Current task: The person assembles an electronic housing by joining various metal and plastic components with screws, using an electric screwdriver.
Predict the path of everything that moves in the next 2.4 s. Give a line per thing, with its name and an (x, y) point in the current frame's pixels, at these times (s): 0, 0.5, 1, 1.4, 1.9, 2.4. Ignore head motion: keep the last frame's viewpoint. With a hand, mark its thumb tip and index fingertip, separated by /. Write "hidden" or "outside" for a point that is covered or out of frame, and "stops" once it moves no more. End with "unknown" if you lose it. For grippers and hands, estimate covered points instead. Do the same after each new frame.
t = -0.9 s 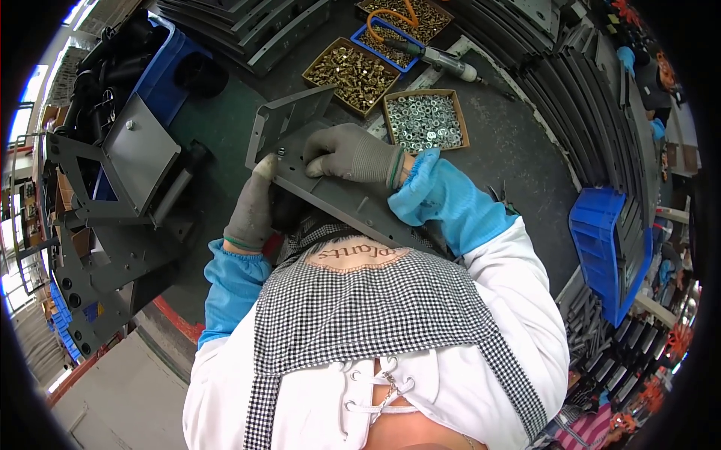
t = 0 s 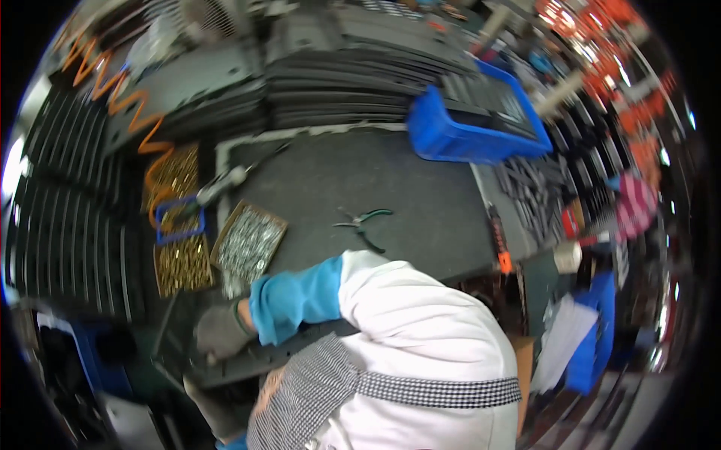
silver powered screwdriver: (223, 184) (223, 184) (223, 184) (218, 182) (190, 151) (192, 198)
dark gray metal housing panel: (231, 354) (230, 351) (252, 354) (250, 326) (245, 331) (246, 339)
left hand: (180, 370)/(200, 345) (180, 355)/(196, 334) (183, 381)/(195, 355) (188, 374)/(198, 353) stops
right hand: (214, 367)/(210, 353) (210, 361)/(207, 349) (213, 365)/(212, 350) (223, 185)/(217, 166) (203, 169)/(203, 147) (167, 208)/(161, 202)

